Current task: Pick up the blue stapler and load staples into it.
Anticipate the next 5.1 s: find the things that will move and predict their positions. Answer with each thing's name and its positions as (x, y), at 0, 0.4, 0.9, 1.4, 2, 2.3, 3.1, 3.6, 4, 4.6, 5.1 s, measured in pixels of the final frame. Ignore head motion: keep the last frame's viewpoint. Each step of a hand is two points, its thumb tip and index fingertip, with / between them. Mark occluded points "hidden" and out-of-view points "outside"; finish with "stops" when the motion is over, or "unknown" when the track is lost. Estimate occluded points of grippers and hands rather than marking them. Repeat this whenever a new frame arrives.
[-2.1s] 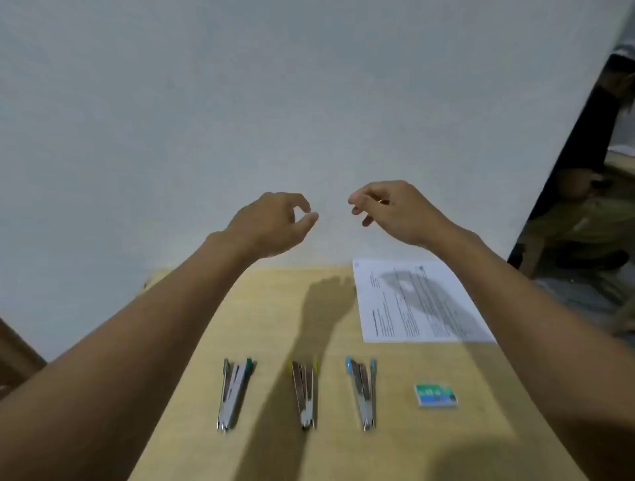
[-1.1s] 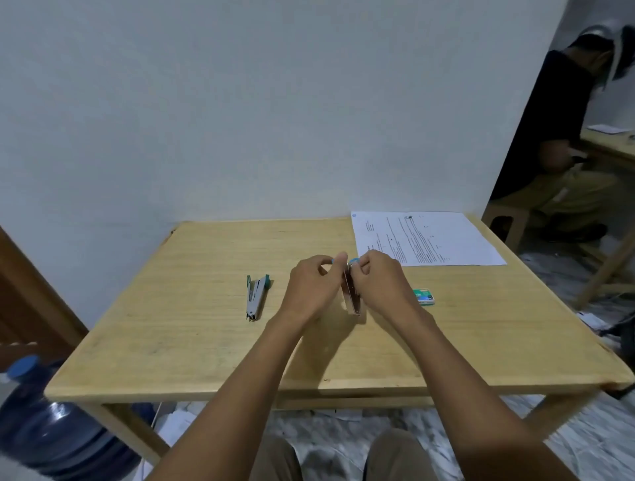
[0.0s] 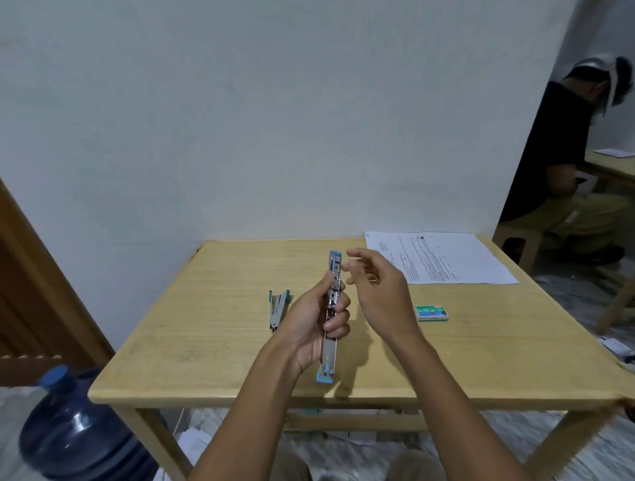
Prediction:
blue stapler: (331, 314) (327, 313) (312, 314) (305, 310) (311, 320) (315, 318) (312, 323) (316, 317) (334, 291) (321, 333) (335, 338)
left hand: (334, 271)/(342, 291) (332, 268)/(343, 291) (311, 272)/(325, 293) (303, 270)/(314, 285) (314, 277)/(328, 294) (318, 274)/(329, 292) (315, 281)/(328, 295) (327, 279)/(339, 296) (341, 281)/(341, 305) (336, 296)/(341, 315) (352, 322)/(341, 341)
right hand: (351, 262)/(345, 253) (341, 269)/(332, 260) (323, 295)/(322, 294) (313, 309)/(310, 310) (314, 279)/(305, 269) (324, 270)/(313, 271) (322, 282)/(316, 292) (359, 286)/(338, 279) (355, 291)/(340, 273) (378, 300)/(370, 305) (413, 292)/(404, 289)

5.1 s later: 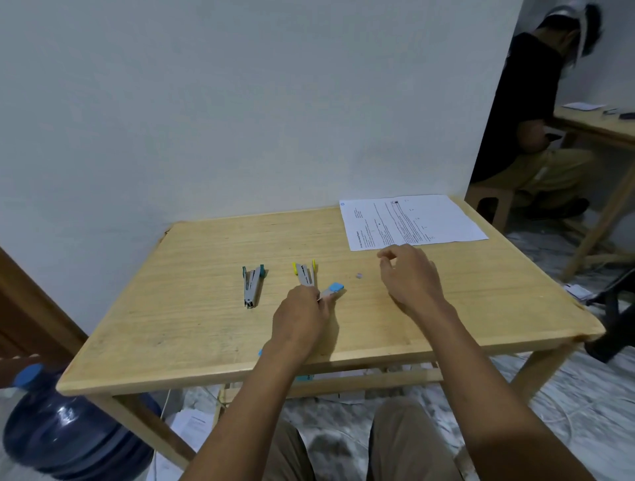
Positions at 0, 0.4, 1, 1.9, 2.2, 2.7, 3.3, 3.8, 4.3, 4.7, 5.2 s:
blue stapler: (313, 307) (305, 315) (292, 314) (292, 314) (292, 314) (292, 314) (292, 314) (292, 314) (292, 314) (306, 302) (298, 299)
green and blue staple box: (405, 274) (406, 275) (405, 274) (406, 283) (408, 282) (395, 285) (410, 282) (407, 286) stops
strip of staples: hidden hidden hidden hidden hidden hidden (418, 271) (419, 270) (421, 269) (373, 275) (347, 272)
left hand: (328, 290)/(318, 310) (322, 286)/(315, 290) (398, 282)/(386, 270) (387, 286)/(383, 283) (387, 286)/(383, 284) (386, 287)/(382, 287) (384, 287)/(379, 276) (393, 287)/(392, 293) (369, 268)/(358, 256) (314, 304)/(295, 307) (311, 277)/(315, 292)
right hand: (387, 256)/(379, 253) (409, 271)/(410, 263) (417, 271)/(418, 272) (409, 283)/(406, 273) (412, 275)/(408, 267) (378, 288)/(387, 290) (415, 266)/(415, 271) (414, 275)/(410, 278) (423, 264)/(419, 267) (374, 275)/(370, 272) (351, 275)/(346, 272)

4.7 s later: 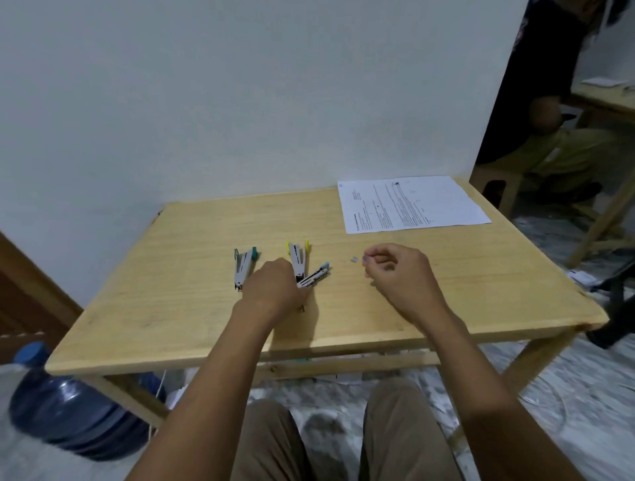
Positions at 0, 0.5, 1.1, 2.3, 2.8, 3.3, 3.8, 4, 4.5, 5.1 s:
blue stapler: (298, 286) (288, 283) (293, 291) (294, 302) (293, 304) (293, 303) (293, 302) (292, 300) (291, 299) (290, 295)
strip of staples: (366, 259) (339, 255) (320, 257) (315, 269) (314, 273) hidden hidden hidden hidden hidden
left hand: (306, 288)/(287, 290) (301, 260)/(306, 275) (302, 271)/(311, 280) (305, 286)/(308, 293) (306, 285)/(308, 299) (305, 279)/(317, 301) (305, 276)/(305, 300) (302, 274)/(304, 299) (299, 274)/(306, 293) (295, 273)/(307, 286)
right hand: (367, 259)/(364, 256) (343, 258)/(338, 255) (323, 260)/(319, 259) (315, 268)/(315, 266) (319, 271)/(315, 264) (302, 297)/(302, 289) (307, 274)/(308, 271) (300, 270)/(303, 268) (308, 272)/(304, 266) (312, 270)/(307, 265)

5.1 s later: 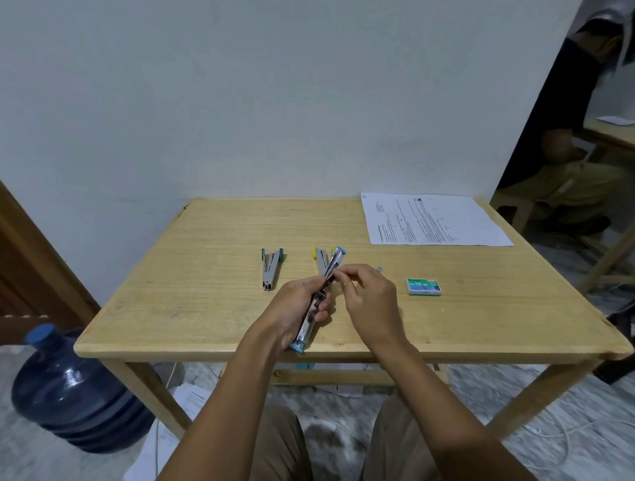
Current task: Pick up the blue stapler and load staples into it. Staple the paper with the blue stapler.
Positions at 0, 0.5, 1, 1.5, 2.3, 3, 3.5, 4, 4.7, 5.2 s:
blue stapler: (319, 299) (318, 299) (317, 299) (317, 300) (315, 301) (314, 300) (314, 298) (308, 258) (336, 257) (357, 258)
left hand: (324, 277)/(336, 291) (322, 278)/(331, 294) (321, 279)/(327, 296) (322, 279)/(333, 294) (320, 278)/(327, 297) (322, 278)/(336, 294) (320, 278)/(331, 287) (299, 235)/(310, 240) (326, 257)/(344, 254) (329, 250)/(342, 261)
right hand: (342, 276)/(338, 270) (342, 271)/(337, 268) (337, 274)/(337, 267) (335, 276)/(332, 274) (337, 274)/(332, 274) (337, 271)/(331, 278) (337, 267)/(338, 266) (314, 314)/(313, 285) (356, 227)/(336, 230) (368, 224)/(353, 233)

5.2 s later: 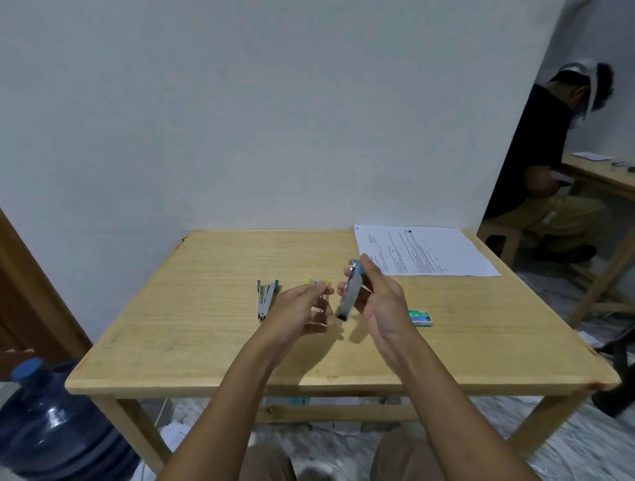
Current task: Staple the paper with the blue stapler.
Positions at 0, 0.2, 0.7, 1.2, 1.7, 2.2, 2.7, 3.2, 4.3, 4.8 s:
blue stapler: (350, 290) (400, 285) (440, 263) (451, 265) (459, 257) (414, 250) (416, 256) (423, 267) (392, 305) (388, 309)
printed sheet of paper: (422, 251) (422, 251) (424, 251) (411, 247) (367, 230) (367, 240) (358, 243) (365, 201) (353, 206) (357, 205)
left hand: (324, 283)/(336, 293) (348, 253)/(349, 262) (386, 246)/(360, 252) (367, 236)/(366, 237) (311, 229)/(314, 226) (335, 205)/(343, 227) (337, 240)/(321, 238) (320, 231)/(324, 236) (351, 254)/(345, 245) (355, 255)/(348, 246)
right hand: (360, 257)/(346, 266) (394, 249)/(385, 267) (423, 247)/(427, 270) (425, 253)/(430, 263) (433, 242)/(445, 261) (388, 242)/(393, 252) (393, 234)/(389, 258) (394, 252)/(396, 255) (392, 250)/(353, 265) (378, 257)/(370, 286)

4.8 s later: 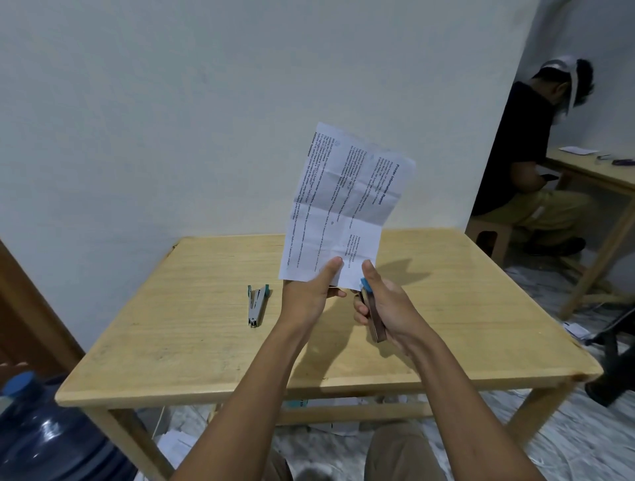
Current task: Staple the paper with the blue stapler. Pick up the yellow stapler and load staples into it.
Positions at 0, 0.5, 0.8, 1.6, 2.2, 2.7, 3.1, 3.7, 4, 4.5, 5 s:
blue stapler: (373, 309) (368, 311) (370, 314) (396, 298) (438, 289) (438, 268) (441, 268) (433, 257) (381, 264) (327, 254) (326, 256)
printed sheet of paper: (340, 208) (335, 210) (335, 213) (334, 237) (389, 237) (407, 215) (397, 224) (393, 248) stops
left hand: (340, 258)/(333, 249) (336, 259)/(330, 247) (336, 261)/(330, 251) (311, 257)/(313, 259) (371, 212)/(375, 216) (395, 200)/(401, 203) (379, 241)/(383, 245) (377, 252)/(369, 244) (324, 277)/(303, 270) (318, 286)/(305, 288) (316, 285)/(304, 285)
right hand: (362, 259)/(356, 288) (355, 269)/(354, 286) (353, 268)/(352, 288) (367, 265)/(363, 280) (429, 267)/(432, 269) (428, 242)/(428, 246) (430, 241)/(433, 240) (423, 245)/(416, 252) (372, 262)/(373, 276) (325, 253)/(336, 259) (328, 269)/(332, 255)

